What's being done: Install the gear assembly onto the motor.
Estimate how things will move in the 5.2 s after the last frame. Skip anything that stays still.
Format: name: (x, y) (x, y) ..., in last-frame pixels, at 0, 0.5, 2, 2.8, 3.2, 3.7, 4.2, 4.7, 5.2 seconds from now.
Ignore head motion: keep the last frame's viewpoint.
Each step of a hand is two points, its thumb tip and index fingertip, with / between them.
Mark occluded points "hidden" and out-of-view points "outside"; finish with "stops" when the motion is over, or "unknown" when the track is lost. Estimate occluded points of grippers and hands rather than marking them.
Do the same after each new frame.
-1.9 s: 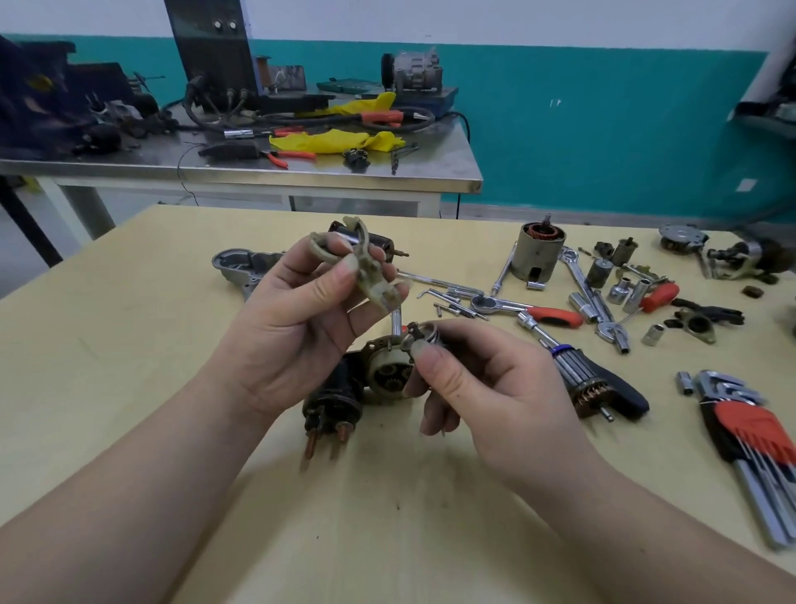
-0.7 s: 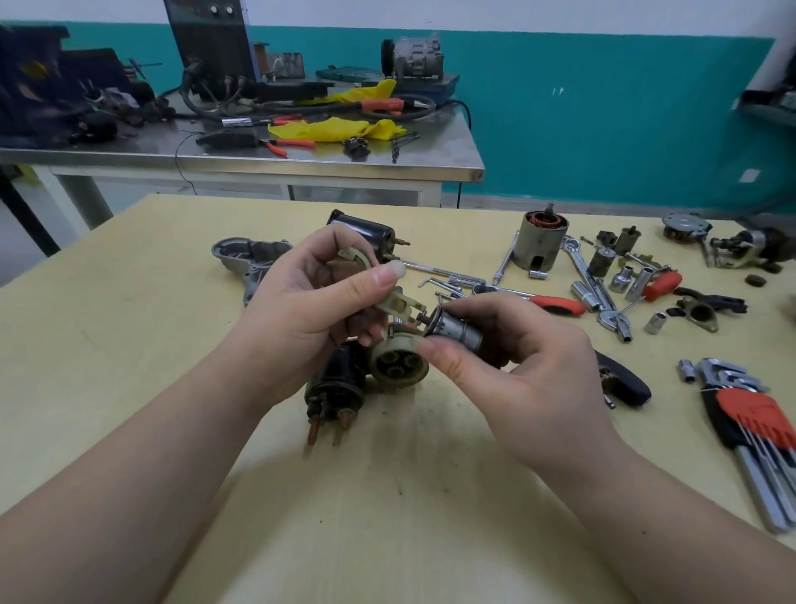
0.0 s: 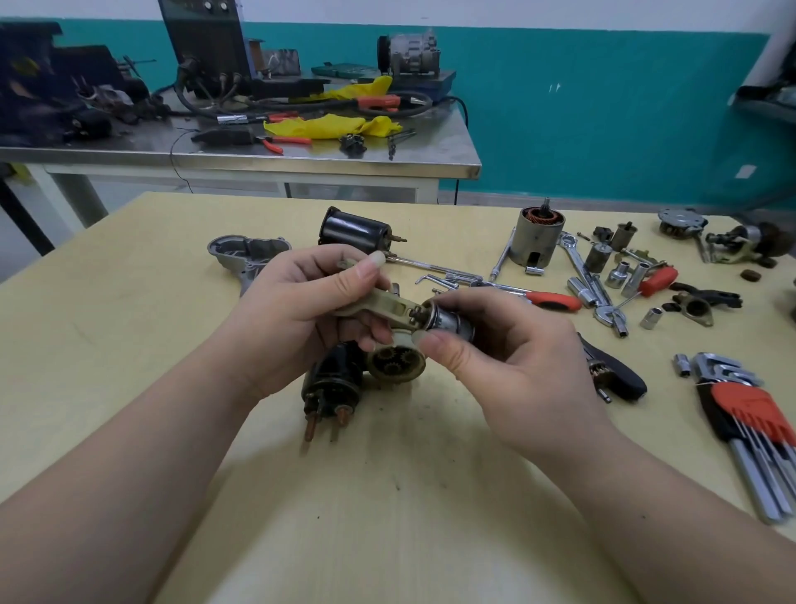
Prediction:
beige plastic fork lever: (379, 305) (378, 310) (386, 309) (404, 285) (422, 295) (469, 262) (458, 263) (459, 264) (419, 287)
metal plunger with spring: (445, 323) (422, 323) (460, 309) (439, 307) (436, 329) (484, 301) (476, 301) (477, 302) (452, 320)
steel pinion drive gear: hidden hidden hidden hidden hidden (329, 298) (372, 305) (340, 276) (363, 250)
left hand: (378, 270)/(386, 294) (381, 279)/(373, 315) (397, 333)/(395, 295) (415, 298)/(412, 281) (402, 288)/(414, 301) (331, 263)/(317, 267) (359, 333)/(382, 272) (361, 295)/(342, 263) (369, 273)/(370, 222)
right hand: (423, 337)/(433, 304) (432, 329)/(415, 318) (445, 321)/(439, 298) (453, 304)/(429, 288) (438, 307)/(425, 296) (500, 273)/(472, 289) (490, 273)/(465, 282) (492, 275)/(465, 282) (461, 294)/(448, 281)

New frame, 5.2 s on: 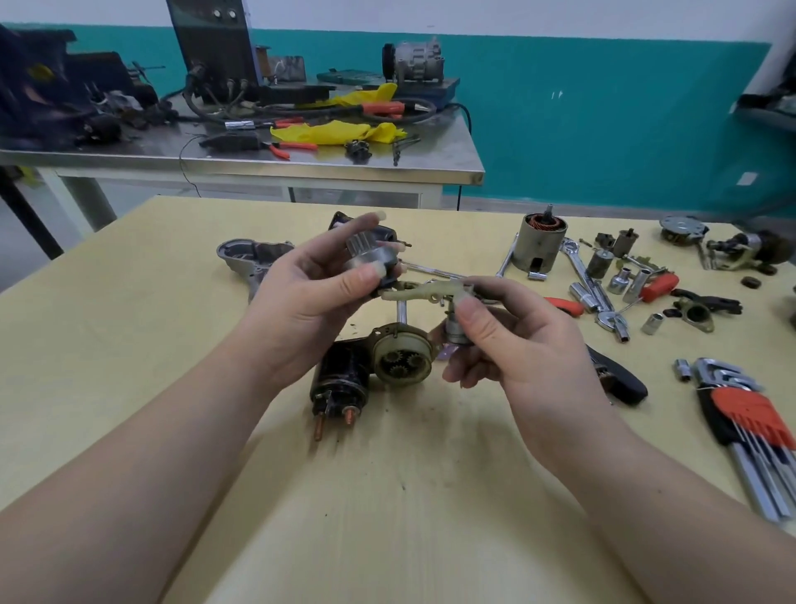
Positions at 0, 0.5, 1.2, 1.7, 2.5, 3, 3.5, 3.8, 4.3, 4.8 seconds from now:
metal plunger with spring: (458, 324) (460, 321) (421, 327) (389, 332) (334, 326) (356, 316) (372, 316) (384, 315) (363, 323) (358, 317)
steel pinion drive gear: (371, 255) (380, 270) (433, 298) (399, 259) (313, 269) (328, 266) (338, 266) (352, 265) (346, 262) (332, 254)
black solenoid with planetary gear housing and shaft: (371, 362) (371, 362) (371, 362) (371, 362) (371, 362) (387, 357) (392, 361) (407, 363) (441, 355) (435, 353)
left hand: (376, 277)/(378, 228) (389, 301)/(389, 240) (448, 329)/(439, 257) (397, 238)/(405, 233) (289, 233)/(325, 271) (303, 234)/(335, 265) (309, 240)/(352, 265) (324, 237)/(359, 263) (318, 222)/(349, 254) (311, 235)/(345, 249)
right hand: (466, 299)/(454, 286) (469, 296)/(456, 277) (453, 305)/(430, 309) (420, 336)/(392, 328) (408, 318)/(419, 336) (384, 325)/(418, 313) (376, 337)/(410, 303) (400, 318)/(436, 301) (473, 278)/(427, 312) (457, 297)/(465, 269)

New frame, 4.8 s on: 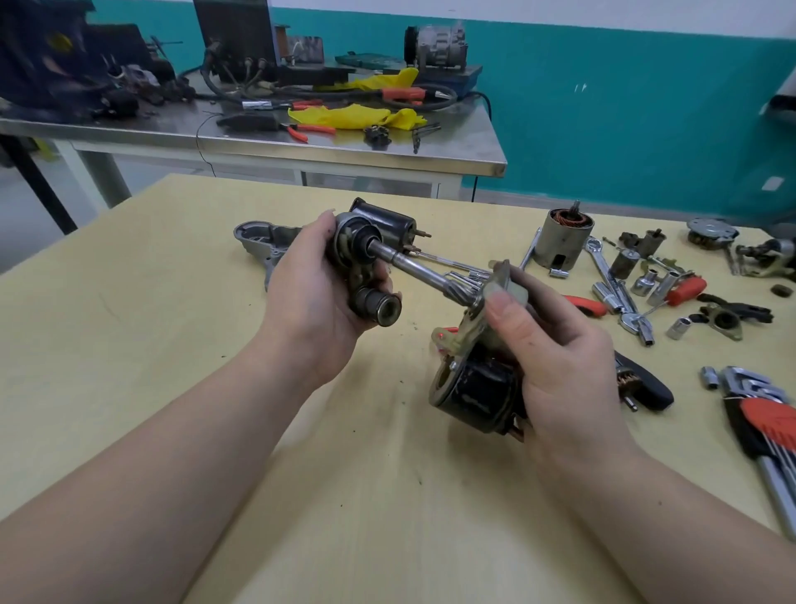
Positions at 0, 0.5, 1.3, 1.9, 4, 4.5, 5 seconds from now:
beige plastic fork lever: hidden hidden (424, 305) (440, 298) (453, 284) (461, 286) (441, 292)
metal plunger with spring: (379, 306) (393, 319) (440, 354) (450, 343) (453, 330) (446, 330) (409, 318)
steel pinion drive gear: (356, 240) (385, 254) (421, 277) (440, 263) (466, 242) (481, 246) (473, 271)
black solenoid with planetary gear housing and shaft: (480, 349) (498, 334) (488, 340) (498, 344) (506, 342) (497, 339) (456, 349)
left hand: (336, 220)/(370, 236) (369, 224)/(384, 246) (414, 243)/(428, 264) (437, 244)/(462, 274) (442, 257)/(509, 264) unknown
right hand: (494, 291)/(497, 262) (485, 303)/(517, 244) (481, 296)/(517, 245) (524, 272)/(530, 249) (556, 261)/(512, 271) (548, 268)/(500, 272) (496, 271)/(497, 243)

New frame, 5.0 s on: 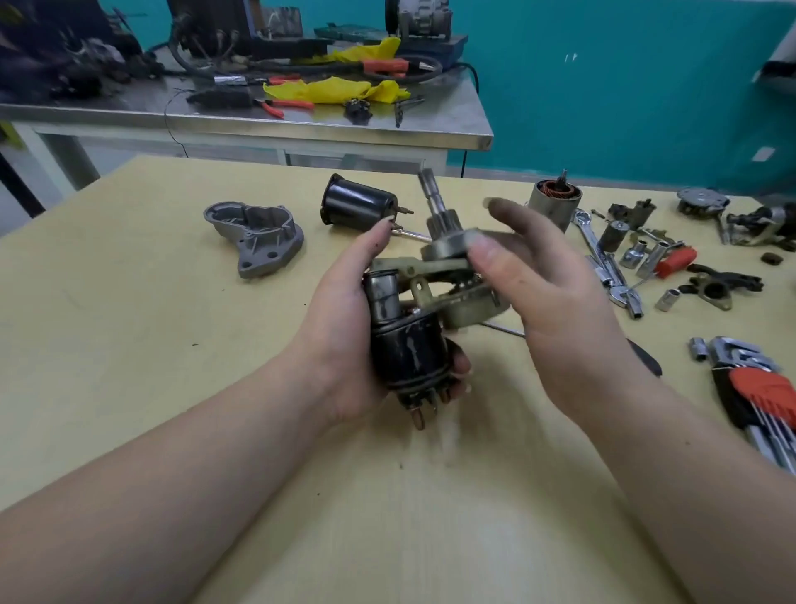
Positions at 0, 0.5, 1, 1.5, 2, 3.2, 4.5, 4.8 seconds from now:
beige plastic fork lever: (417, 268) (434, 275) (423, 276) (429, 279) (429, 282) (426, 279) (427, 273) (425, 282)
metal plunger with spring: (384, 296) (403, 309) (398, 311) (398, 312) (397, 315) (399, 300) stops
steel pinion drive gear: (450, 244) (486, 248) (488, 255) (490, 254) (488, 256) (476, 262) stops
black solenoid with planetary gear housing and shaft: (429, 326) (436, 351) (428, 351) (430, 350) (428, 351) (426, 336) stops
right hand: (473, 241)/(476, 213) (489, 252)/(480, 211) (481, 273)/(482, 214) (488, 274)/(477, 220) (480, 290)/(481, 215) (454, 272)/(451, 255) (458, 292)/(458, 235) (449, 294)/(452, 242)

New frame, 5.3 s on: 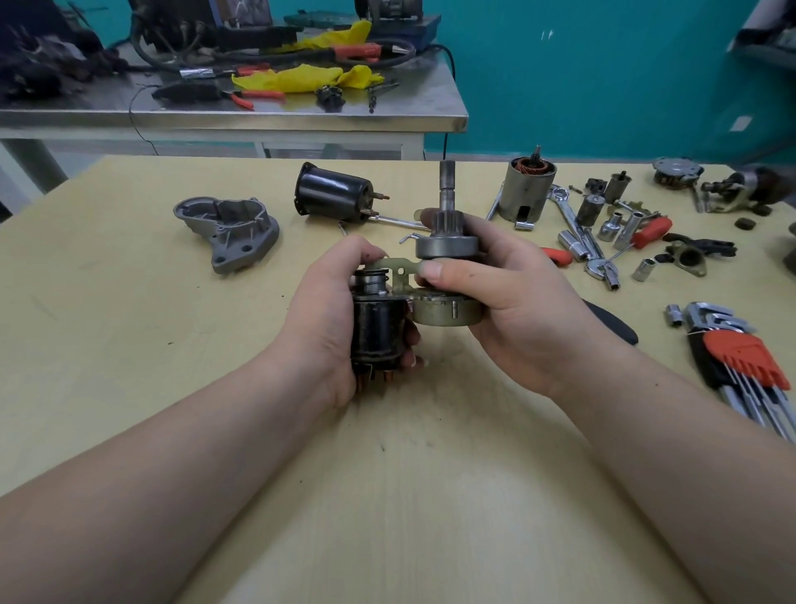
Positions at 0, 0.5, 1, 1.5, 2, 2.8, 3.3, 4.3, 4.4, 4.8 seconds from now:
beige plastic fork lever: (398, 265) (396, 265) (397, 265) (397, 266) (366, 242) (271, 207) (262, 204) (370, 262) (372, 262) (376, 267)
metal plunger with spring: (371, 283) (370, 283) (370, 281) (371, 282) (341, 261) (253, 227) (247, 224) (354, 277) (356, 279) (362, 282)
steel pinion drive gear: (446, 243) (445, 242) (447, 243) (446, 243) (410, 211) (302, 176) (294, 170) (412, 238) (416, 238) hidden
black solenoid with planetary gear housing and shaft: (403, 316) (402, 315) (403, 316) (403, 317) (376, 290) (291, 246) (286, 243) (373, 312) (374, 313) (377, 317)
small metal pivot pin: hidden hidden hidden hidden hidden (421, 256) (412, 258) (382, 267) stops
left hand: (390, 255)/(409, 291) (389, 255)/(412, 292) (390, 256)/(410, 293) (388, 254)/(409, 293) (358, 235)/(381, 268) (262, 208)/(291, 227) (257, 204)/(287, 223) (369, 254)/(384, 282) (372, 256)/(386, 284) (379, 257)/(389, 286)
right hand: (423, 273)/(420, 228) (421, 272)/(421, 231) (423, 272)/(418, 232) (427, 272)/(422, 232) (484, 192)/(483, 177) (408, 235)/(438, 235) (410, 256)/(423, 244) (400, 255)/(398, 248) (395, 265)/(392, 253) (399, 264)/(393, 253)

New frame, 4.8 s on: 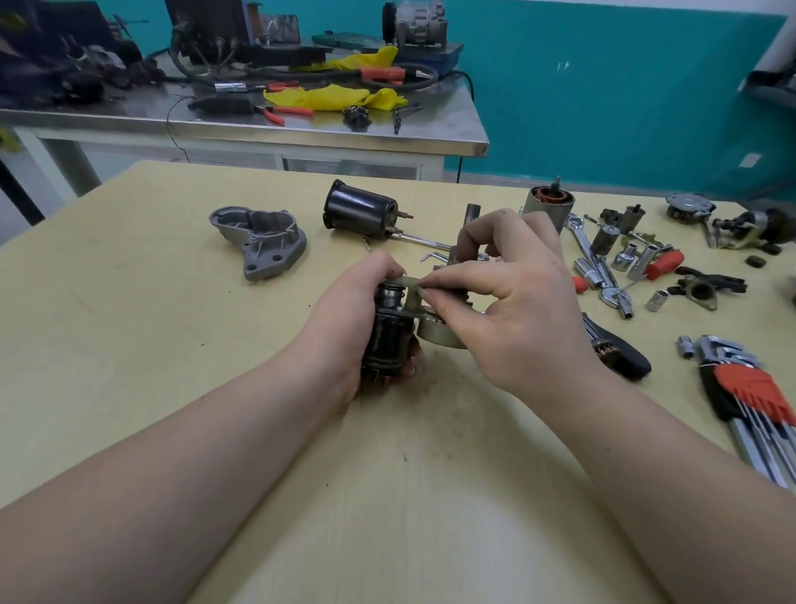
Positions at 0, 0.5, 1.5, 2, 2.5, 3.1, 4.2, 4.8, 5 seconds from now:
beige plastic fork lever: (405, 284) (424, 297) (421, 297) (349, 234) (288, 213) (305, 218) (379, 267) (388, 289) (384, 289)
metal plunger with spring: (392, 298) hidden hidden (329, 253) (278, 231) (295, 236) (352, 282) (361, 292) (353, 294)
steel pinion drive gear: hidden hidden hidden (388, 202) (300, 171) (327, 177) (419, 258) (428, 288) (422, 289)
black solenoid with planetary gear housing and shaft: (404, 331) (420, 341) (419, 340) (364, 278) (317, 240) (332, 245) (377, 298) (371, 309) (362, 309)
left hand: (409, 275)/(417, 303) (409, 278)/(422, 310) (426, 274)/(434, 312) (326, 204)/(374, 248) (275, 198)/(337, 223) (289, 199)/(350, 226) (369, 245)/(362, 284) (368, 242)/(364, 285) (301, 221)/(261, 191)
right hand: (430, 284)/(425, 273) (429, 304)/(424, 266) (434, 306)/(429, 280) (513, 151)/(513, 115) (473, 267)/(471, 261) (454, 283)/(431, 278) (480, 269)/(442, 244) (437, 275)/(426, 260) (430, 278)/(414, 263)

